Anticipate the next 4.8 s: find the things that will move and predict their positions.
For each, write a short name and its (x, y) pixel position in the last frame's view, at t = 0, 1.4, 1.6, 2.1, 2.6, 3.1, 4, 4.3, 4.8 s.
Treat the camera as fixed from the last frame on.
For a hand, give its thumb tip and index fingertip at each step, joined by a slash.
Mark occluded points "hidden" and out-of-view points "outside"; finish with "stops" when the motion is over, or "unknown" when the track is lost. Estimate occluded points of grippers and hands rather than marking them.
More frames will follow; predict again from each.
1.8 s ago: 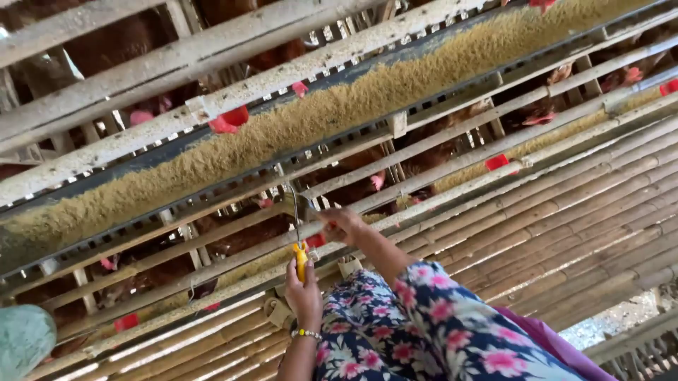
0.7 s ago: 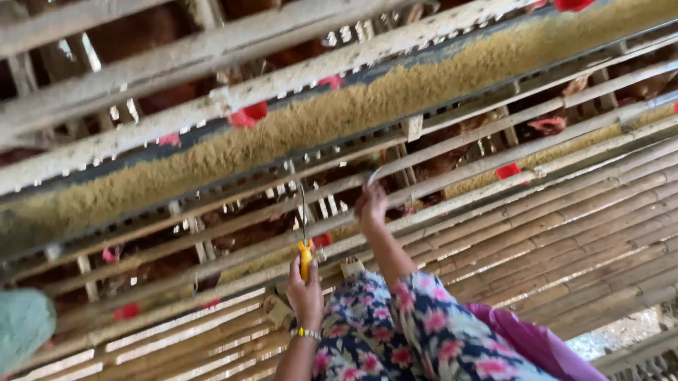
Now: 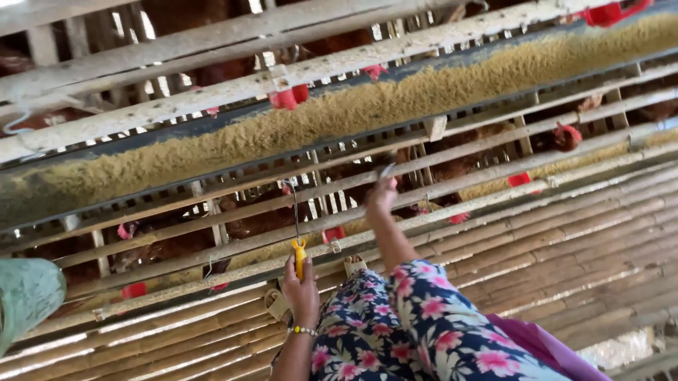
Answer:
yellow-handled metal hook tool: (299, 247) (226, 295) (219, 302) (229, 283) (153, 281) (116, 281) (258, 239) stops
wide paintbrush: (387, 169) (177, 264) (212, 261) (305, 236) (131, 307) outside (49, 311) (108, 288) (212, 252)
green plastic bucket: (21, 298) (21, 298) (21, 298) (21, 298) (21, 298) (21, 298) (22, 291) (101, 275) (211, 242)
left hand: (310, 260)/(297, 252) (188, 337)/(184, 326) (175, 351)/(171, 341) (172, 349)/(169, 336) (77, 362)/(86, 356) (6, 349)/(37, 342) (10, 349)/(6, 350) (72, 336)/(75, 321) (189, 285)/(188, 270)
right hand: (393, 181)/(377, 180) (190, 278)/(195, 287) (226, 269)/(233, 274) (317, 252)/(316, 261) (150, 334)/(169, 299) outside/(6, 343) (63, 344)/(81, 318) (126, 327)/(133, 306) (240, 297)/(232, 274)

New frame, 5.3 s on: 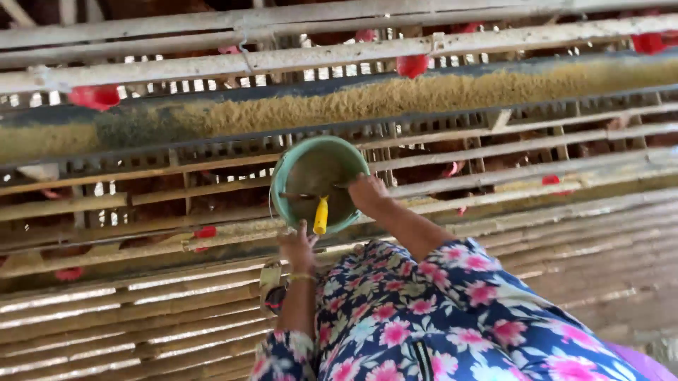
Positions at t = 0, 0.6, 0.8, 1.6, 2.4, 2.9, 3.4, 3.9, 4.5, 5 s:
yellow-handled metal hook tool: (322, 207) (318, 201) (317, 209) (319, 222) (323, 227) (344, 226) (389, 235) (378, 239) (372, 247) (407, 219)
wide paintbrush: (343, 184) (362, 183) (365, 187) (363, 195) (399, 213) (455, 194) (490, 184) (482, 183) (465, 191) (508, 193)
left hand: (304, 231)/(286, 230) (324, 220)/(317, 218) (324, 232)/(317, 235) (325, 245)/(318, 241) (330, 252)/(328, 249) (383, 238)/(372, 231) (436, 239)/(421, 230) (426, 244)/(413, 236) (403, 251)/(392, 239) (438, 215)/(425, 212)
right hand: (358, 191)/(360, 196) (394, 203)/(388, 195) (392, 223)/(391, 201) (388, 219)/(382, 206) (407, 234)/(409, 235) (457, 218)/(453, 213) (496, 206)/(492, 206) (497, 199)/(489, 190) (484, 207)/(487, 210) (520, 220)/(522, 207)

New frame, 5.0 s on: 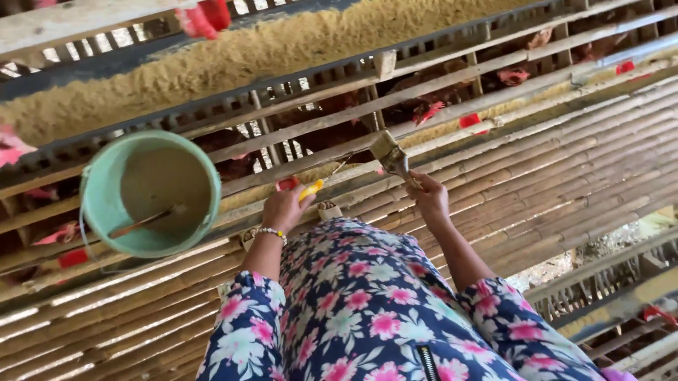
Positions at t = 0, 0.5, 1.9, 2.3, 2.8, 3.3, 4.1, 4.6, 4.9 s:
yellow-handled metal hook tool: (316, 187) (291, 191) (277, 212) (257, 223) (243, 239) (263, 226) (267, 220) (304, 198) (316, 196)
wide paintbrush: (394, 159) (403, 160) (346, 161) (336, 164) (265, 187) (280, 177) (367, 114) (391, 125) (346, 151)
left hand: (317, 198)/(307, 194) (290, 205)/(283, 207) (277, 226)/(267, 224) (256, 234)/(249, 233) (249, 254)/(245, 260) (272, 240)/(267, 246) (273, 236)/(280, 239) (309, 216)/(310, 214) (321, 209)/(322, 219)
right hand: (408, 189)/(409, 173) (419, 193)/(420, 176) (366, 184)/(363, 172) (357, 188)/(354, 176) (281, 198)/(276, 191) (303, 175)/(294, 180) (368, 127)/(366, 130) (398, 134)/(392, 128) (367, 179)/(372, 187)

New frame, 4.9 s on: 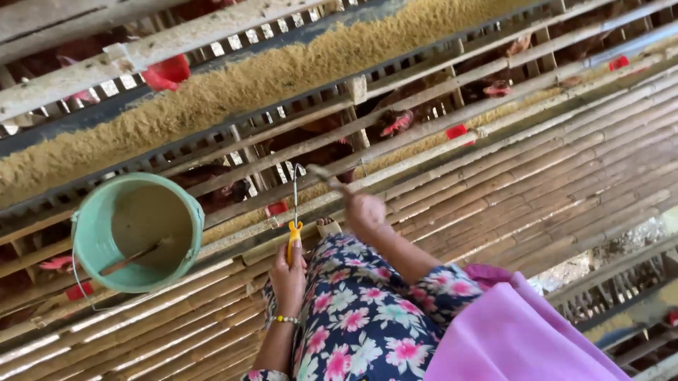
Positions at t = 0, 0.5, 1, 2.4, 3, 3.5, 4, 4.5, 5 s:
yellow-handled metal hook tool: (295, 230) (284, 242) (268, 255) (314, 226) (388, 193) (394, 186) (380, 195) (412, 187) (429, 186)
wide paintbrush: (329, 179) (374, 165) (276, 214) (336, 161) (437, 148) (458, 118) (470, 87) (493, 111) (484, 117)
left hand: (299, 243)/(302, 251) (288, 255)/(293, 265) (272, 270)/(276, 277) (320, 242)/(324, 244) (393, 207)/(393, 210) (399, 200)/(401, 208) (386, 209)/(386, 211) (417, 202)/(410, 202) (432, 201)/(426, 200)
right hand: (351, 205)/(357, 213) (386, 183)/(377, 179) (292, 233)/(296, 240) (353, 178)/(347, 189) (448, 160)/(433, 157) (469, 137)/(461, 139) (478, 108)/(476, 110) (495, 128)/(491, 133) (493, 127)/(484, 128)

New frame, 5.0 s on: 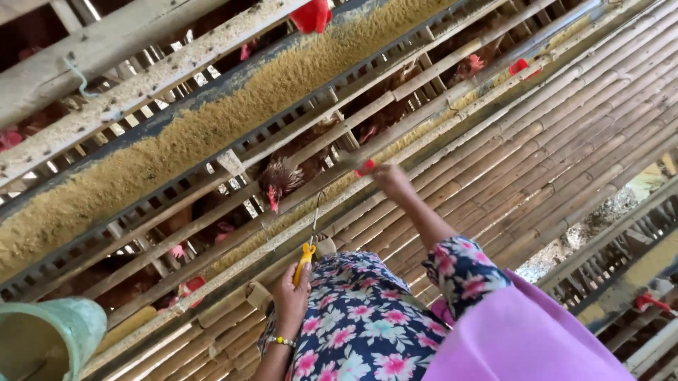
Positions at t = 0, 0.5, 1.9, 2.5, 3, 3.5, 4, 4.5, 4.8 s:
yellow-handled metal hook tool: (308, 250) (298, 253) (203, 326) (159, 361) (174, 346) (172, 348) (186, 334) (219, 304) (221, 300)
wide paintbrush: (359, 164) (380, 143) (259, 236) (185, 299) (220, 259) (239, 239) (257, 219) (324, 197) (281, 224)
left hand: (308, 268)/(310, 263) (297, 268)/(302, 269) (203, 345)/(213, 339) outside/(169, 373) (179, 363)/(184, 359) (175, 362)/(186, 357) (191, 347)/(200, 345) (221, 319)/(227, 318) (222, 314)/(229, 313)
right hand: (369, 173)/(363, 174) (390, 156)/(387, 157) (276, 254)/(274, 252) (197, 304)/(202, 311) (236, 275)/(239, 269) (218, 240)/(220, 245) (269, 222)/(273, 220) (333, 215)/(329, 210) (295, 239)/(292, 237)

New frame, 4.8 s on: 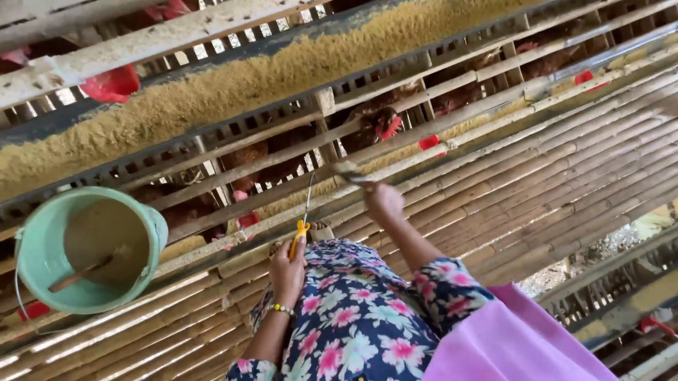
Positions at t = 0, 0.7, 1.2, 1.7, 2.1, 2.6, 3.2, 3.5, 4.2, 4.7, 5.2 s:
yellow-handled metal hook tool: (302, 229) (299, 234) (299, 240) (294, 243) (276, 250) (235, 256) (230, 255) (220, 256) (203, 269) (163, 291) (98, 311)
wide paintbrush: (354, 176) (368, 173) (351, 173) (339, 171) (329, 175) (324, 157) (276, 167) (305, 155) (229, 188) (245, 183) (136, 216)
left hand: (305, 240)/(304, 244) (301, 246)/(302, 250) (302, 253)/(302, 257) (300, 254)/(298, 257) (283, 263)/(282, 266) (238, 270)/(245, 270) (231, 269)/(238, 270) (221, 272)/(230, 271) (205, 284)/(212, 281) (163, 312)/(170, 305) (104, 329)/(116, 322)
right hand: (367, 191)/(361, 191) (378, 192)/(376, 197) (365, 186)/(358, 182) (359, 188)/(354, 178) (334, 197)/(333, 194) (329, 173)/(331, 176) (283, 194)/(284, 197) (310, 176)/(311, 171) (248, 215)/(250, 202) (256, 207)/(257, 216) (173, 240)/(177, 230)

